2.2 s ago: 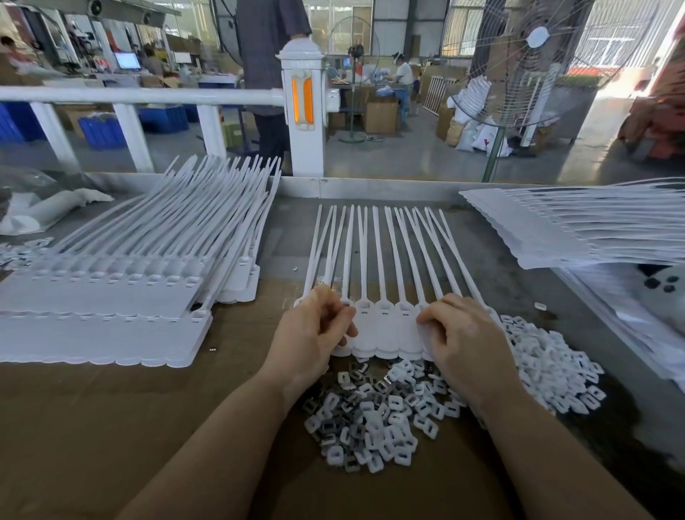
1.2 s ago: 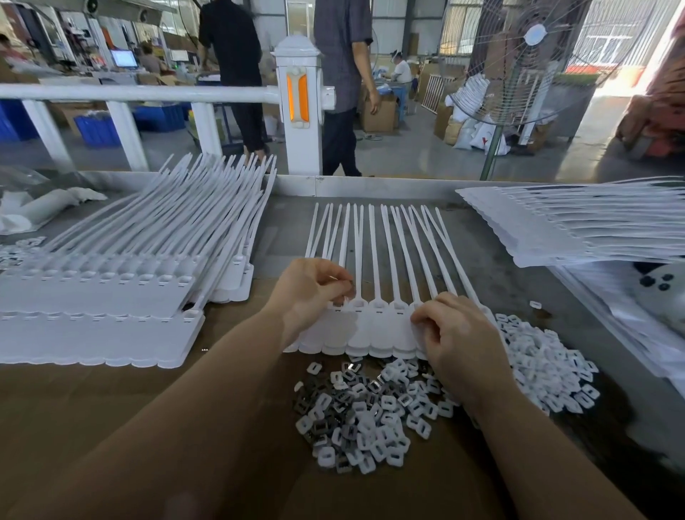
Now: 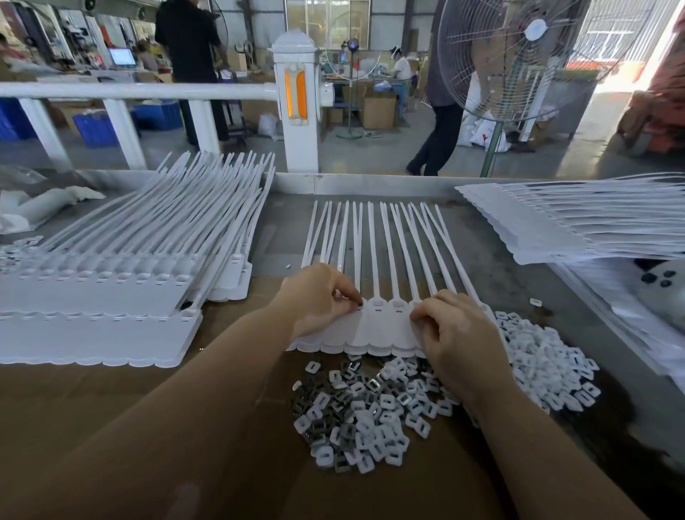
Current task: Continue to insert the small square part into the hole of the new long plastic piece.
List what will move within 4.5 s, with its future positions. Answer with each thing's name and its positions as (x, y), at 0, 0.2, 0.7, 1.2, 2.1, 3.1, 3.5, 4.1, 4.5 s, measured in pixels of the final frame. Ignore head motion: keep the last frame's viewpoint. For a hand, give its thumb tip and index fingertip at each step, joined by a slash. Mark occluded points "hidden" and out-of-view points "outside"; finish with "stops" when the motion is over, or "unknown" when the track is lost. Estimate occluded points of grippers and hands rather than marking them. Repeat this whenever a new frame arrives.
left hand: (357, 300)/(366, 299) (359, 297)/(365, 296) (352, 289)/(358, 290) (354, 285)/(357, 287) (347, 299)/(353, 300) (350, 326)/(357, 332) (347, 315)/(358, 319) (353, 317)/(365, 318) (362, 307)/(365, 304)
right hand: (421, 318)/(417, 321) (421, 319)/(416, 323) (422, 318)/(416, 321) (423, 318)/(416, 321) (423, 321)/(416, 325) (423, 323)/(414, 325) (434, 304)/(425, 293) (409, 317)/(404, 316) (399, 314)/(390, 310)

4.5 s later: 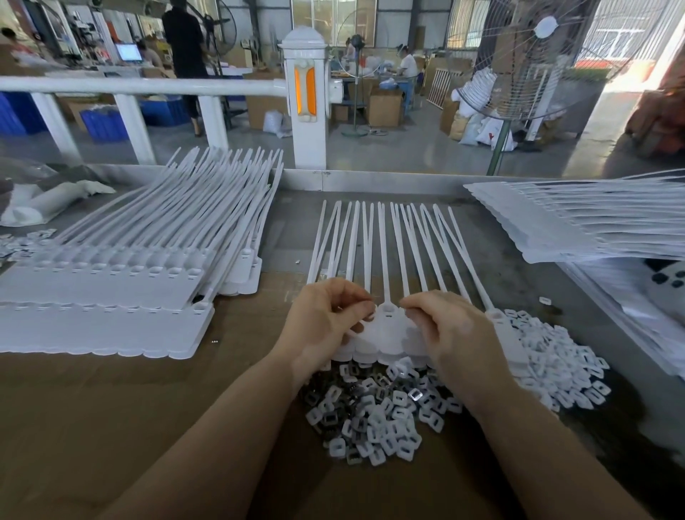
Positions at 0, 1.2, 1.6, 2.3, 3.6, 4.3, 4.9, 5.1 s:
small square metal insert: hidden (367, 293) (368, 298) (370, 307) hidden hidden hidden hidden
left hand: (373, 303)/(375, 300) (367, 294)/(370, 290) (365, 293)/(374, 297) (370, 302)/(373, 300) (363, 297)/(373, 295) (362, 296)/(370, 295) stops
right hand: (410, 310)/(400, 306) (423, 301)/(418, 301) (419, 305)/(414, 307) (417, 306)/(415, 308) (418, 305)/(415, 308) (417, 305)/(415, 310) (420, 312)/(408, 307) (420, 311)/(408, 305)

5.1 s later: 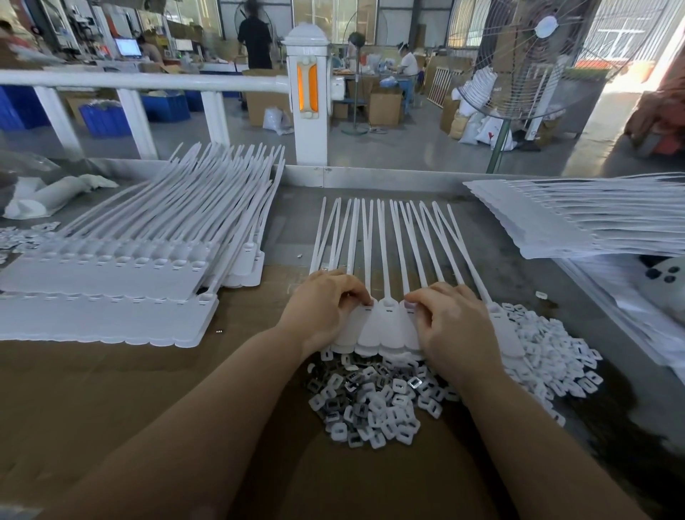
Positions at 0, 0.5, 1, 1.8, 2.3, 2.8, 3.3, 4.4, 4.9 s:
small square metal insert: (415, 383) (415, 383) (415, 383) (415, 383) (415, 383) (400, 340) (387, 303) stops
left hand: (358, 290)/(372, 298) (373, 300)/(376, 298) (370, 297)/(376, 297) (363, 293)/(372, 293) (391, 327)/(398, 327) (430, 388)/(434, 376) (384, 298)/(389, 299) (387, 287)/(392, 289) (386, 294)/(395, 298)

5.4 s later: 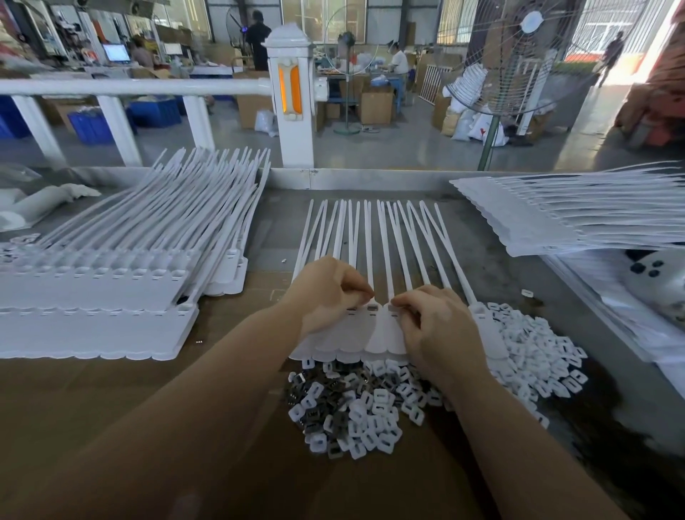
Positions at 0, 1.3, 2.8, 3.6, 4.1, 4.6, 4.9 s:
small square metal insert: hidden hidden (392, 341) (404, 298) (400, 298) (393, 305) (393, 306)
left hand: (368, 294)/(377, 292) (393, 326)/(404, 316) (295, 303)/(299, 291) (293, 308)/(304, 301) stops
right hand: (401, 305)/(393, 303) (420, 286)/(406, 281) (392, 337)/(384, 341) (409, 294)/(401, 295) (409, 289)/(400, 291) (402, 301)/(395, 299) (405, 301)/(392, 297)

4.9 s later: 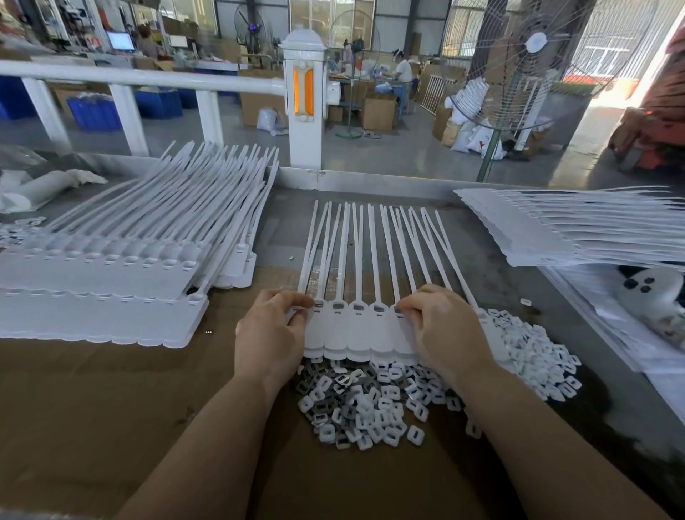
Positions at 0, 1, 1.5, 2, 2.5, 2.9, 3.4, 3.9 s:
small square metal insert: hidden (398, 378) (414, 336) (418, 308) stops
right hand: (410, 303)/(398, 299) (391, 380)/(383, 374) (412, 336)/(408, 338) (426, 297)/(421, 300) (437, 311)/(418, 304) (438, 306)/(418, 303) (450, 313)/(428, 309) (411, 319)/(395, 313)

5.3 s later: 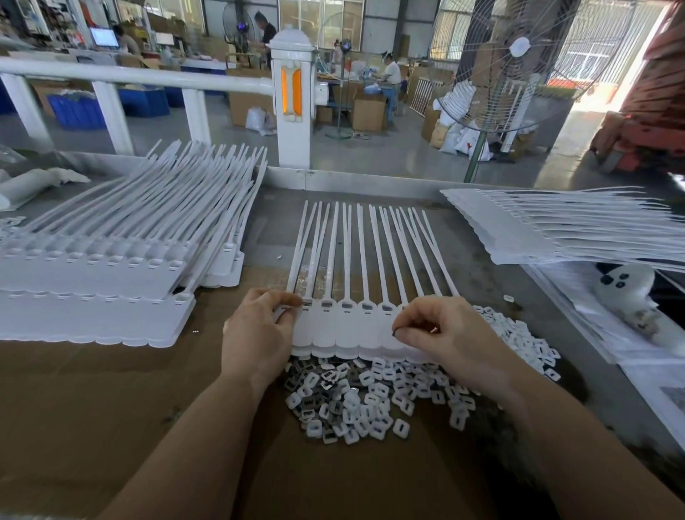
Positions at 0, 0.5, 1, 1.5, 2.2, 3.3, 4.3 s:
small square metal insert: (395, 332) (434, 301) (425, 308) stops
small square metal insert: hidden hidden hidden hidden (349, 376) (465, 303) hidden
right hand: (393, 330)/(389, 331) (440, 300)/(434, 300) (437, 301)/(425, 301) (437, 316)/(416, 305) (342, 366)/(339, 364) (469, 298)/(464, 297) (457, 320)/(439, 309)

